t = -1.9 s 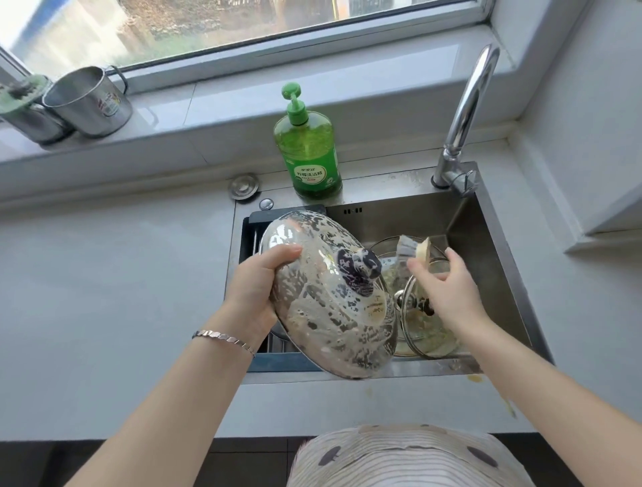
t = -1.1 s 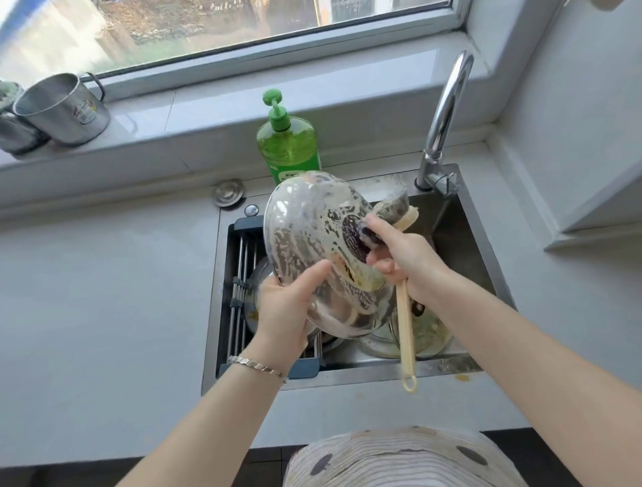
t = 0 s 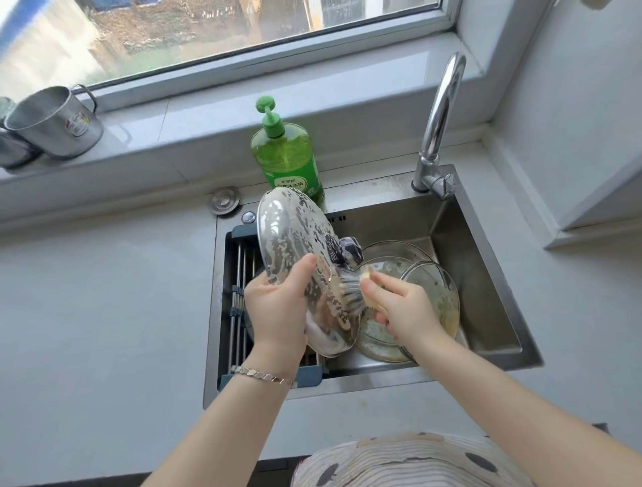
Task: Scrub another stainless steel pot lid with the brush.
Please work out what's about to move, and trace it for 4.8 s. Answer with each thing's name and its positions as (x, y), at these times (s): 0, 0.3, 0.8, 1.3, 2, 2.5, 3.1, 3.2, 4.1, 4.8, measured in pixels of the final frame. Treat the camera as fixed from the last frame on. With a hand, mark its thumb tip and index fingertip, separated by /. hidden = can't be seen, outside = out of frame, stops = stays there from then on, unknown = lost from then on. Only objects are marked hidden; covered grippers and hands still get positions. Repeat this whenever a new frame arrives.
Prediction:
steel and glass pot lid with black knob: (313, 269) (306, 272) (304, 275) (289, 259) (327, 309) (323, 300) (277, 265) (277, 263) (298, 263) (310, 287)
dish brush with beige handle: (360, 284) (344, 286) (333, 283) (317, 300) (326, 242) (324, 243) (338, 286) (364, 278) (391, 259) (381, 275)
left hand: (313, 257)/(312, 256) (294, 244)/(298, 253) (288, 236)/(302, 260) (253, 231)/(288, 245) (289, 235)/(325, 288) (279, 233)/(316, 261) (204, 249)/(238, 244) (197, 251)/(231, 242) (210, 240)/(257, 230) (227, 245)/(272, 242)
right hand: (361, 280)/(365, 270) (347, 287)/(350, 264) (333, 286)/(337, 257) (304, 322)/(304, 269) (317, 258)/(314, 221) (317, 252)/(317, 216) (331, 301)/(333, 257) (351, 285)/(357, 250) (380, 259)/(383, 235) (379, 274)/(381, 253)

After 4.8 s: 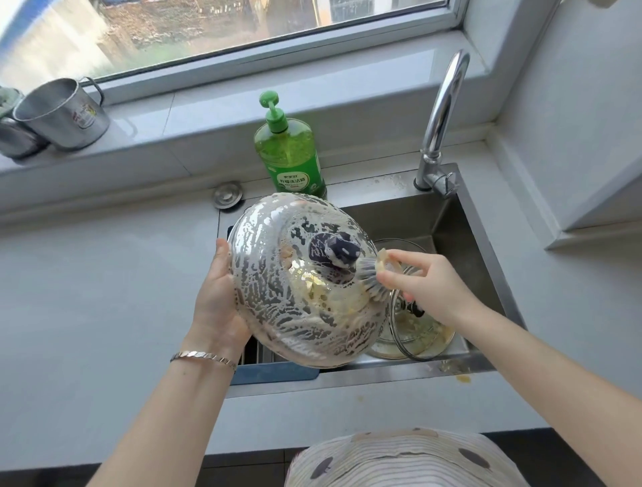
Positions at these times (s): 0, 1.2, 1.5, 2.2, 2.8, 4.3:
steel and glass pot lid with black knob: (308, 280) (291, 258) (330, 254) (377, 280) (374, 295) (357, 293)
dish brush with beige handle: (379, 271) (418, 285) (449, 217) (494, 250) (362, 285) (360, 281)
left hand: (227, 237)/(271, 235) (254, 215)/(274, 225) (355, 292)/(344, 308) (324, 312)/(338, 299) (333, 331)/(335, 272) (322, 321)/(327, 261)
right hand: (378, 270)/(380, 249) (419, 269)/(413, 291) (407, 223)/(407, 247) (452, 288)/(468, 285) (404, 342)/(365, 294) (376, 284)/(351, 271)

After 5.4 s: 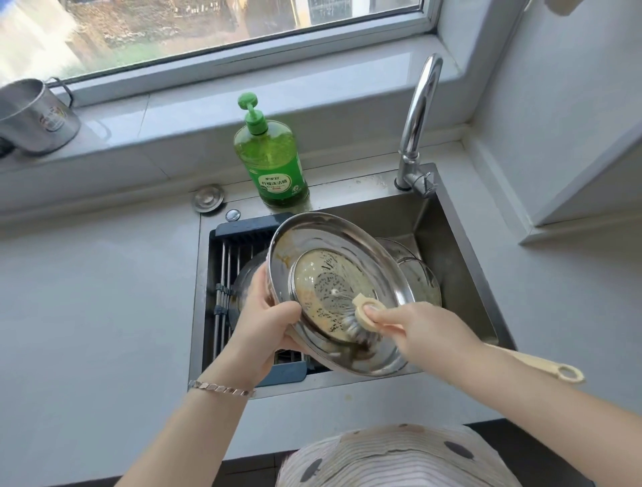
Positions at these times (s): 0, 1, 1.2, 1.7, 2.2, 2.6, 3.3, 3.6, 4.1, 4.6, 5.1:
steel and glass pot lid with black knob: (339, 293) (347, 311) (338, 317) (334, 299) (329, 304) (320, 285) (341, 314) (342, 307) (320, 298) (335, 280) (353, 316)
dish brush with beige handle: (365, 314) (316, 283) (320, 353) (310, 317) (354, 258) (352, 325) (352, 240) (346, 240) (369, 273) (431, 337) (422, 256)
left hand: (301, 320)/(301, 267) (293, 316)/(310, 260) (276, 294)/(294, 261) (273, 251)/(284, 278) (266, 269)/(262, 298) (255, 259)/(255, 281) (271, 305)/(297, 298) (270, 297)/(297, 289) (254, 297)/(268, 293) (269, 304)/(276, 291) (286, 279)/(298, 265)
right hand: (378, 314)/(355, 306) (337, 292)/(308, 271) (367, 385)/(322, 360) (357, 357)/(314, 330) (362, 264)/(346, 253) (362, 332)/(343, 315) (372, 252)/(347, 224) (372, 274)/(344, 252) (384, 284)/(363, 268) (389, 279)/(396, 283) (402, 275)/(395, 271)

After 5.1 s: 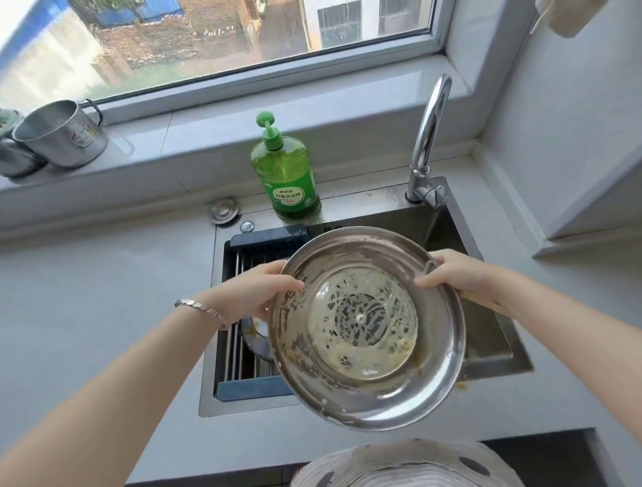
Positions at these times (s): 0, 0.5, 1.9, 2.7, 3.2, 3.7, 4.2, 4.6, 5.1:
steel and glass pot lid with black knob: (365, 326) (376, 332) (375, 334) (345, 320) (358, 318) (343, 309) (337, 312) (351, 344) (360, 341)
dish brush with beige handle: (433, 267) (376, 257) (368, 257) (389, 297) (389, 281) (353, 358) (384, 346) (394, 309) (328, 250)
left hand: (301, 288)/(312, 275) (312, 341)/(335, 303) (316, 353)/(327, 291) (306, 347)/(301, 270) (312, 342)/(310, 265) (299, 341)/(298, 268) (296, 345)/(298, 281) (296, 361)/(314, 302) (305, 296)/(324, 278)
right hand: (415, 286)/(407, 283) (389, 264)/(374, 246) (379, 268)/(366, 250) (398, 299)/(383, 290) (411, 286)/(383, 269) (360, 366)/(345, 358) (393, 352)/(379, 342) (405, 311)/(388, 305) (339, 265)/(328, 241)

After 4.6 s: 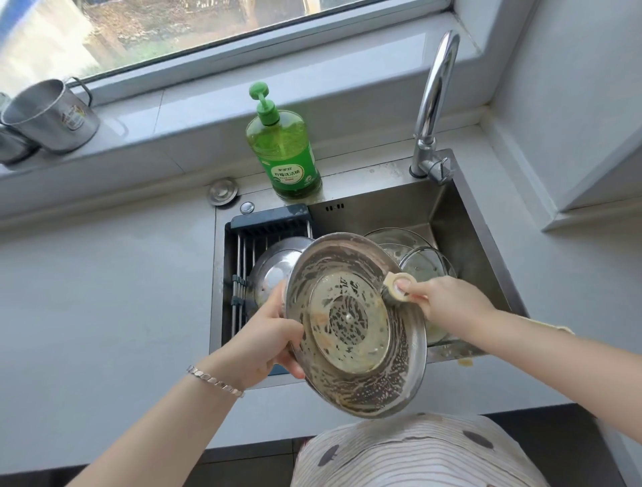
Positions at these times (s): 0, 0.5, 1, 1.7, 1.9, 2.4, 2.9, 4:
steel and glass pot lid with black knob: (353, 323) (362, 320) (335, 289) (318, 251) (319, 245) (327, 267) (356, 259) (371, 307)
dish brush with beige handle: (397, 287) (328, 228) (409, 258) (376, 297) (345, 310) (377, 232) (445, 328) (363, 216)
left hand: (298, 341)/(315, 282) (306, 276)/(324, 257) (280, 243)/(294, 228) (259, 228)/(263, 220) (257, 225)/(262, 219) (265, 247)/(265, 246) (303, 270)/(298, 241) (309, 291)/(335, 249)
right hand: (409, 289)/(392, 283) (340, 244)/(328, 219) (414, 267)/(408, 254) (379, 306)/(370, 292) (355, 323)/(341, 303) (377, 262)/(381, 226) (415, 268)/(426, 260) (374, 229)/(363, 211)

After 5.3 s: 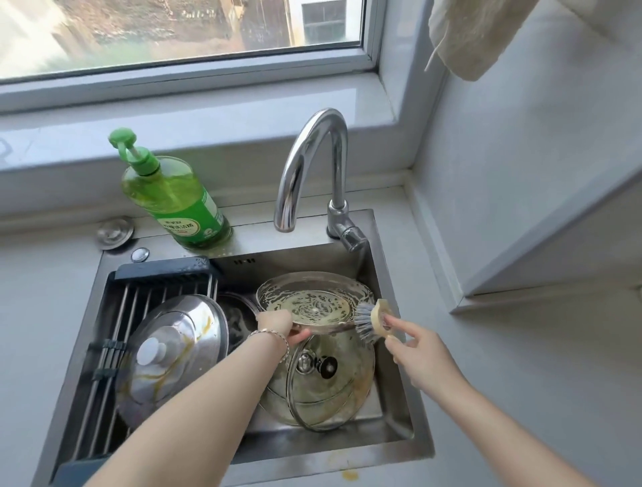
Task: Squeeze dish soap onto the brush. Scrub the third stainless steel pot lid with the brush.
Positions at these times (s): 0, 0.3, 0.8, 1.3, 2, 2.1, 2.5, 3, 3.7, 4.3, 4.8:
dish brush with beige handle: (376, 319) (362, 322) (253, 267) (161, 200) (168, 251) (182, 283) (213, 345) (211, 329) (160, 379) (147, 374) (74, 413)
steel pot lid with white knob: (171, 359) (171, 359) (171, 359) (171, 359) (171, 359) (171, 359) (163, 355) (122, 339) (91, 348) (68, 418) (83, 381)
left hand: (291, 307)/(289, 313) (294, 327)/(303, 330) (139, 177)/(152, 165) (143, 122)/(163, 141) (110, 185)/(103, 168) (122, 282)/(109, 263) (133, 384)/(149, 393) (126, 346)/(126, 339) (94, 333)/(111, 328) outside/(105, 369) (35, 339)/(113, 352)
right hand: (389, 335)/(379, 309) (373, 336)/(366, 310) (256, 278)/(249, 282) (165, 205)/(163, 221) (177, 255)/(170, 269) (192, 288)/(186, 305) (222, 349)/(211, 366) (218, 345)/(212, 325) (176, 403)/(159, 377) (159, 394)/(144, 364) (84, 445)/(60, 412)

